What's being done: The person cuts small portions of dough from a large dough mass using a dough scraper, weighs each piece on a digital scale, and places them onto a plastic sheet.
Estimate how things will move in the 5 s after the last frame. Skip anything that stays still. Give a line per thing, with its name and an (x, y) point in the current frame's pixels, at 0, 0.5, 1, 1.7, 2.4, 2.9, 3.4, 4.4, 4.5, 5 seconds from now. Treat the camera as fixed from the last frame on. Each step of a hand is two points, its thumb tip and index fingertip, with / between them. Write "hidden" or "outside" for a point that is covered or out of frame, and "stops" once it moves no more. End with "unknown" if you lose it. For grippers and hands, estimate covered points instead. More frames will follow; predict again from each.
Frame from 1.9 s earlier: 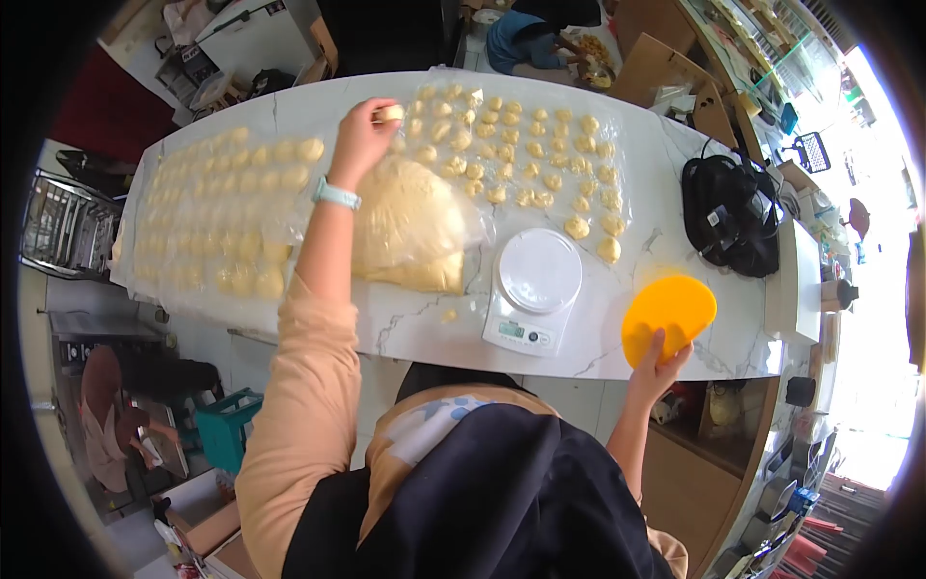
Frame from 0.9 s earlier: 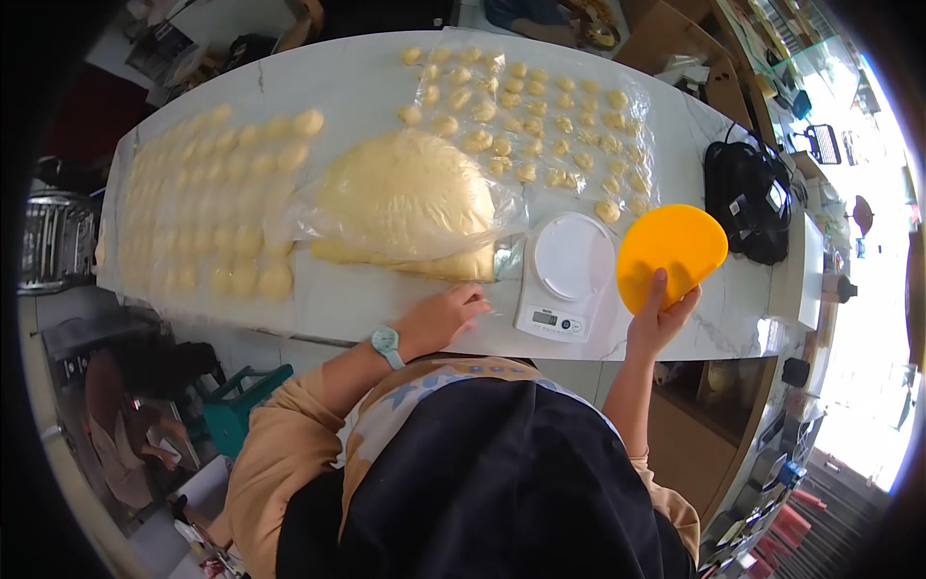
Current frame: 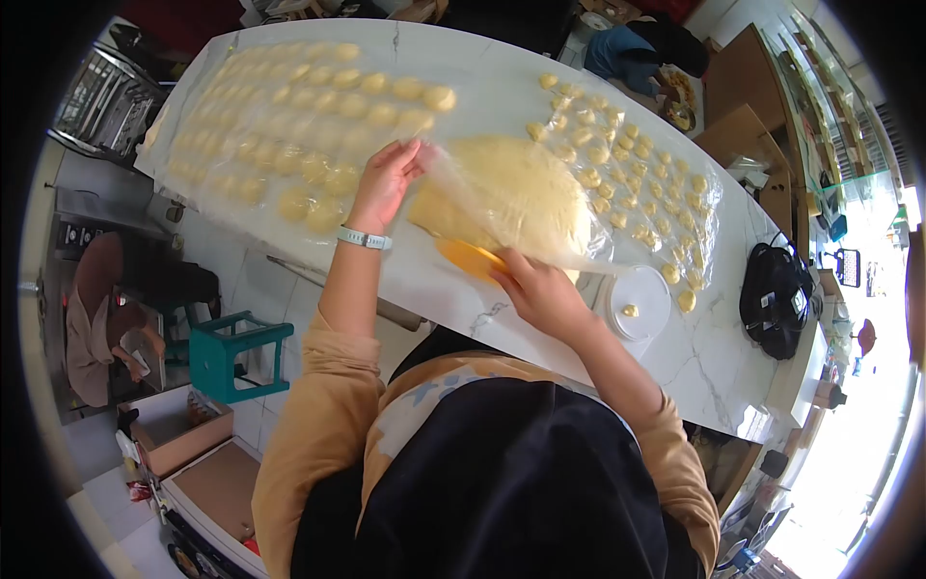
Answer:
orange dough scraper: (472, 259) (385, 195) (423, 209) (496, 273) (707, 363) (711, 379) (554, 306) (664, 335) (687, 346) (696, 381)
long strip of dough: hidden hidden (441, 244) (461, 292) (552, 331) (570, 332) (515, 325) (575, 338) stops
small dough portion: hidden hidden hidden hidden hidden hidden hidden (546, 354) (566, 343) (568, 347)
left hand: (404, 130)/(420, 149) (426, 223)/(407, 206) (454, 262)/(444, 232) (458, 308)/(461, 286) (552, 346)/(575, 300) (552, 349)/(574, 305) (505, 334)/(504, 313) (552, 366)/(552, 348) (569, 361)/(569, 339) (616, 349)/(622, 327)
right hand: (496, 278)/(499, 258) (413, 201)/(401, 191) (450, 220)/(438, 208) (502, 296)/(513, 280) (694, 372)/(713, 368) (701, 387)/(716, 385) (563, 336)/(573, 318) (658, 347)/(674, 337) (683, 355)/(696, 349) (690, 390)/(702, 386)

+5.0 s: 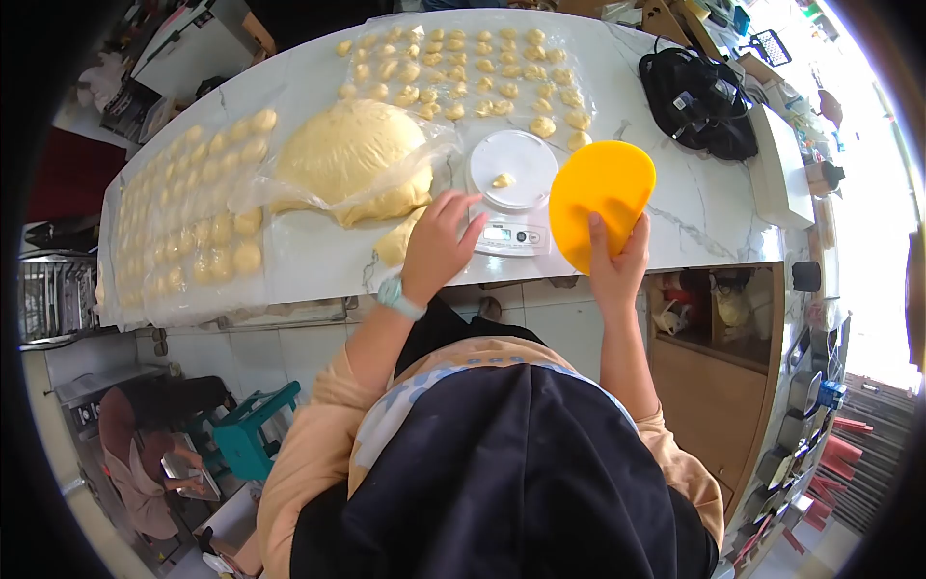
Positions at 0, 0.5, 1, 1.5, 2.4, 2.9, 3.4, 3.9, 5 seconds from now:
orange dough scraper: (600, 203) (635, 224) (642, 230) (560, 218) (640, 210) (642, 212) (634, 204) (471, 218) (434, 223)
small dough portion: (445, 249) (451, 252) (514, 167) stops
left hand: (485, 222)/(477, 196) (449, 238)/(458, 232) (514, 185)/(507, 151) (454, 276)/(448, 264) (482, 164)/(491, 148) (456, 262)/(452, 250) (444, 257)/(444, 249) (453, 257)/(449, 247) (442, 273)/(437, 268)
right hand: (598, 216)/(616, 206) (632, 236)/(650, 226) (637, 244)/(655, 236) (560, 239)/(575, 218) (631, 223)/(650, 217) (638, 217)/(652, 216) (630, 208)/(644, 206) (487, 241)/(489, 216) (458, 260)/(459, 233)

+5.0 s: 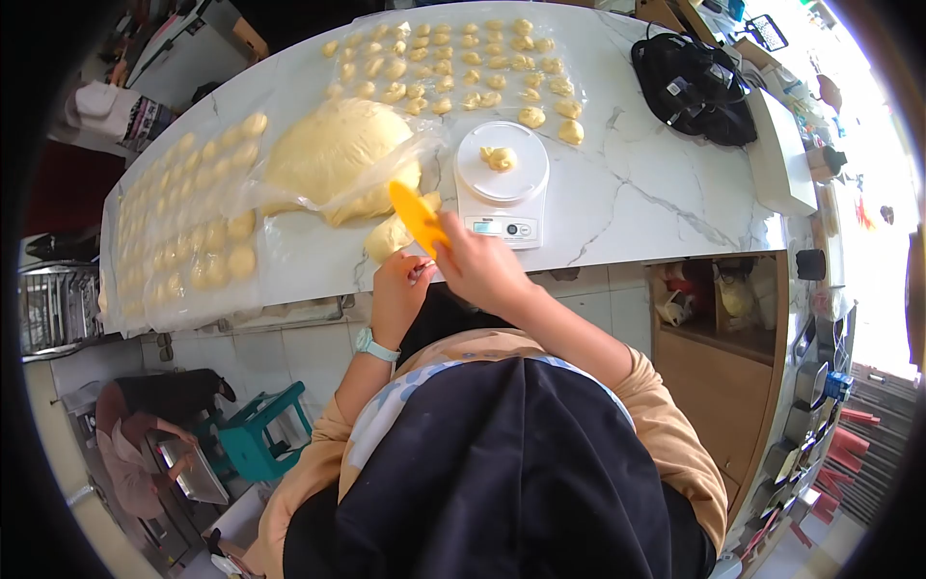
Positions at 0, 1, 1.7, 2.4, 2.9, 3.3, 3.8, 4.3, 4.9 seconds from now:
orange dough scraper: (418, 219) (631, 199) (628, 194) (629, 194) (601, 168) (328, 221) (450, 201) (641, 207) (356, 236)
small dough portion: (499, 158) (499, 158) (504, 158) (330, 66) stops
small dough portion: hidden hidden hidden hidden hidden (368, 255) (396, 252) (482, 161) (482, 161)
left hand: (431, 269)/(426, 264) (439, 264)/(436, 262) (513, 172)/(509, 153) (328, 76)/(329, 55) (294, 192)/(293, 188) (376, 262)/(357, 245) (400, 239)/(397, 227) (468, 211)/(441, 179) (381, 263)/(373, 258)
right hand: (444, 255)/(444, 228) (626, 206)/(643, 203) (622, 204)/(642, 203) (622, 199)/(642, 206) (599, 178)/(618, 169) (352, 235)/(347, 212) (448, 234)/(467, 206) (632, 223)/(655, 216) (399, 265)/(391, 234)

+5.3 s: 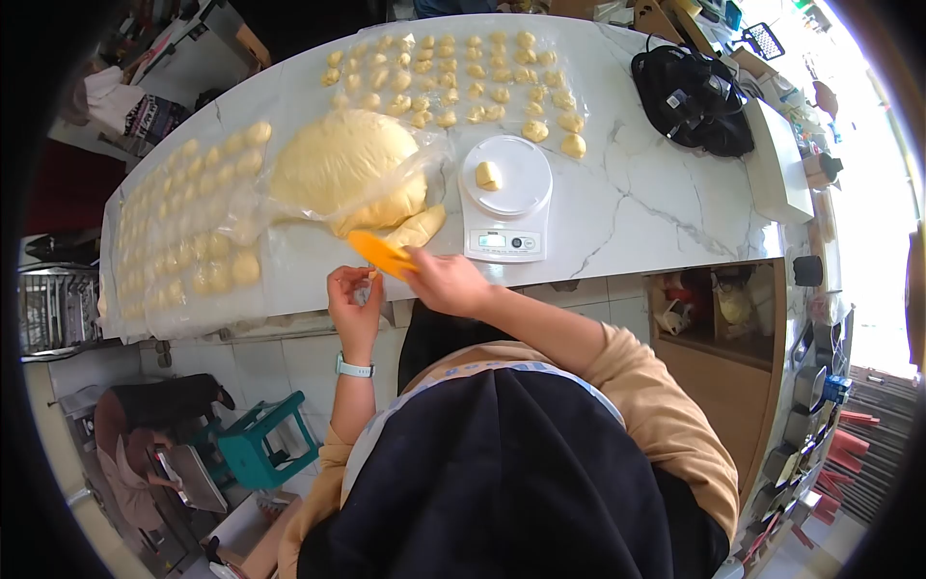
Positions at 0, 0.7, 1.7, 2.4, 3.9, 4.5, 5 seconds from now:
orange dough scraper: (382, 253) (631, 197) (623, 190) (610, 168) (535, 190) (414, 248) (601, 206)
small dough portion: (489, 175) (489, 175) (313, 72) (320, 96) stops
left hand: (379, 275)/(372, 271) (435, 199)/(440, 200) (312, 76)/(310, 59) (313, 201)/(308, 192) (403, 252)/(373, 240) (391, 276)/(383, 274) (455, 270)/(446, 255)
right hand: (411, 275)/(411, 248) (627, 204)/(644, 199) (620, 201)/(638, 196) (607, 182)/(626, 171) (526, 220)/(542, 202) (432, 278)/(436, 254) (595, 229)/(612, 216)

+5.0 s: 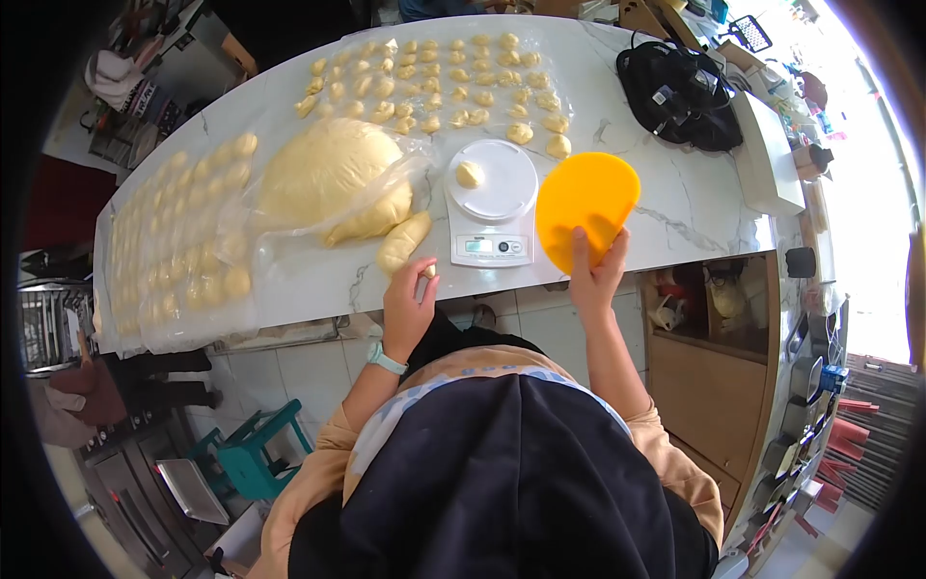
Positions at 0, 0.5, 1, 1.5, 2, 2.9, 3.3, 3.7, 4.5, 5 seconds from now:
orange dough scraper: (586, 208) (391, 257) (592, 209) (631, 201) (599, 191) (596, 176) (367, 215) (402, 255) (630, 221) (423, 233)
long strip of dough: (404, 242) (404, 242) (404, 242) (404, 242) (404, 242) (404, 242) (377, 256) (401, 231) stops
small dough portion: hidden hidden hidden hidden hidden hidden hidden (388, 290) (480, 178) (480, 178)
left hand: (442, 277)/(433, 262) (411, 289)/(403, 282) (461, 177)/(464, 170) (399, 275)/(398, 269) (460, 224)/(465, 206) (270, 103)/(258, 103) (390, 264)/(372, 244) (390, 272)/(381, 267) (395, 263)/(382, 247) (385, 267)/(375, 253)
right hand: (580, 232)/(598, 218) (421, 290)/(423, 271) (580, 234)/(601, 221) (620, 220)/(641, 212) (591, 210)/(611, 200) (584, 196)/(610, 185) (396, 233)/(390, 206) (420, 273)/(417, 253) (618, 242)/(640, 237) (439, 271)/(442, 248)

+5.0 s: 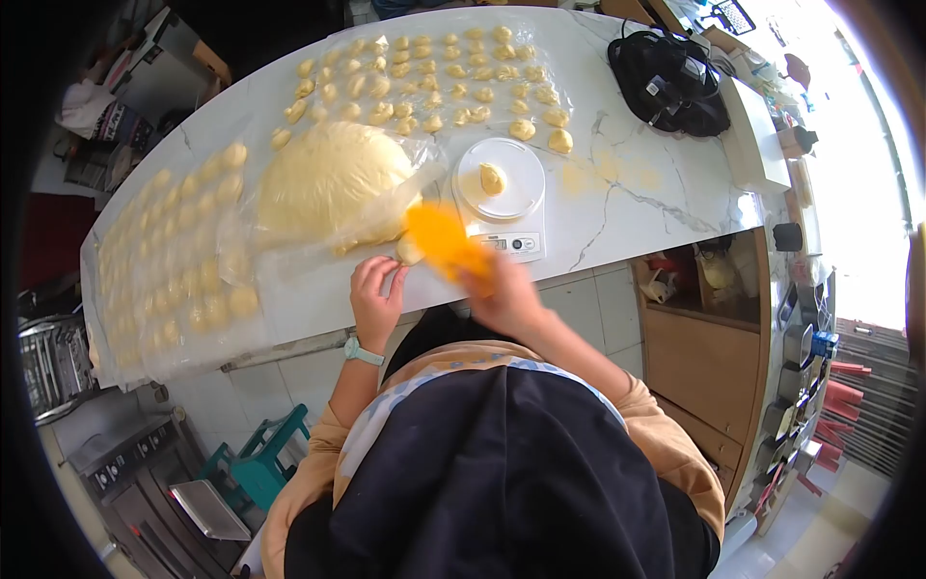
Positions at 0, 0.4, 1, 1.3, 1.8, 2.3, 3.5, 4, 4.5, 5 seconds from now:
orange dough scraper: (449, 242) (398, 297) (457, 235) (461, 260) (595, 205) (420, 248) (594, 219) (602, 217) (615, 214) (615, 212)
small dough portion: (492, 179) (492, 179) (447, 278) (413, 261) (500, 178) stops
left hand: (403, 273)/(392, 260) (443, 243)/(432, 228) (445, 300)/(448, 275) (432, 261)/(420, 249) (458, 258)/(448, 242) (439, 282)/(434, 275) (497, 184)/(492, 175) (496, 186)/(494, 172) (432, 246)/(435, 233) (461, 220)/(458, 215)
right hand: (467, 278)/(470, 256) (419, 307)/(419, 290) (480, 256)/(481, 231) (480, 287)/(483, 266) (586, 227)/(605, 217) (453, 281)/(452, 258) (586, 245)/(606, 233) (595, 240)/(612, 229) (609, 236)/(626, 227) (609, 234)/(623, 226)

